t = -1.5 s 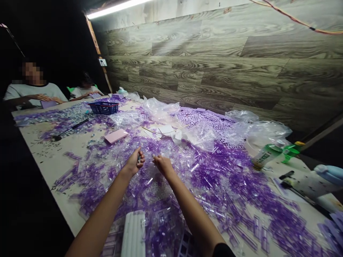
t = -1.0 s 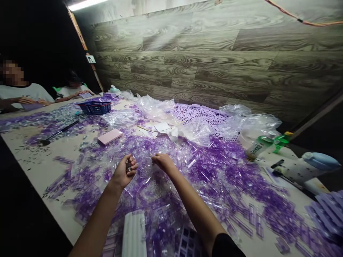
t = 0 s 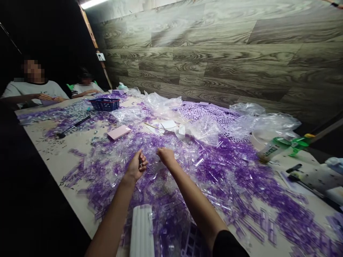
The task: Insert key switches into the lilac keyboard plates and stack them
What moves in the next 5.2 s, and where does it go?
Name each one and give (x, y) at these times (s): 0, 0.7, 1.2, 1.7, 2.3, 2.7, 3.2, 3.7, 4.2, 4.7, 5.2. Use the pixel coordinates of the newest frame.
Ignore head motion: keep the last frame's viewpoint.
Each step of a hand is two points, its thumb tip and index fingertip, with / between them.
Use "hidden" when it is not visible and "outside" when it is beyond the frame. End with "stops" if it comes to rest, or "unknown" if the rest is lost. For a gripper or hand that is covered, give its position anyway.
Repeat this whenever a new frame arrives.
handful of key switches: (141, 163) hidden hidden (156, 153) (276, 243) outside hidden hidden hidden hidden hidden
handful of key switches: hidden hidden hidden (188, 153) outside outside hidden hidden hidden hidden hidden
left hand: (144, 149)/(141, 157) (162, 159)/(161, 159) (160, 159)/(159, 159) (163, 153)/(162, 156) (286, 244)/(262, 242) outside outside (174, 180)/(177, 178) (136, 192)/(140, 186) (97, 212)/(99, 207) (99, 212)/(102, 209)
right hand: (157, 154)/(158, 154) (163, 153)/(163, 157) (162, 161)/(162, 162) (183, 145)/(179, 149) (299, 249)/outside outside outside/(255, 255) (230, 220)/(223, 206) (166, 157)/(166, 152) (166, 155)/(167, 153) (165, 152)/(167, 152)

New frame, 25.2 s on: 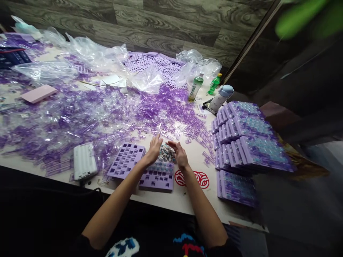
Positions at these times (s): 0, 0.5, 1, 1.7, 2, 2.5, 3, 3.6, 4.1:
lilac keyboard plate partly filled with switches: (158, 176) (158, 176) (158, 176) (163, 176) (169, 175) (172, 177) (173, 176) stops
blue and white key switch: hidden (176, 149) (176, 149) (178, 151) hidden hidden hidden (162, 185) (162, 185)
left hand: (161, 139)/(162, 134) (153, 186)/(161, 183) (156, 190)/(166, 184) (153, 185)/(149, 173) (158, 184)/(153, 173) (159, 192)/(158, 170) (159, 189)/(158, 163) (163, 190)/(161, 162) (160, 178)/(159, 160)
right hand: (179, 141)/(168, 142) (145, 156)/(146, 153) (180, 152)/(179, 150) (179, 152)/(179, 150) (161, 178)/(160, 175) (164, 186)/(162, 182) (162, 187)/(160, 186) (181, 165)/(179, 164) (172, 175)/(170, 171)

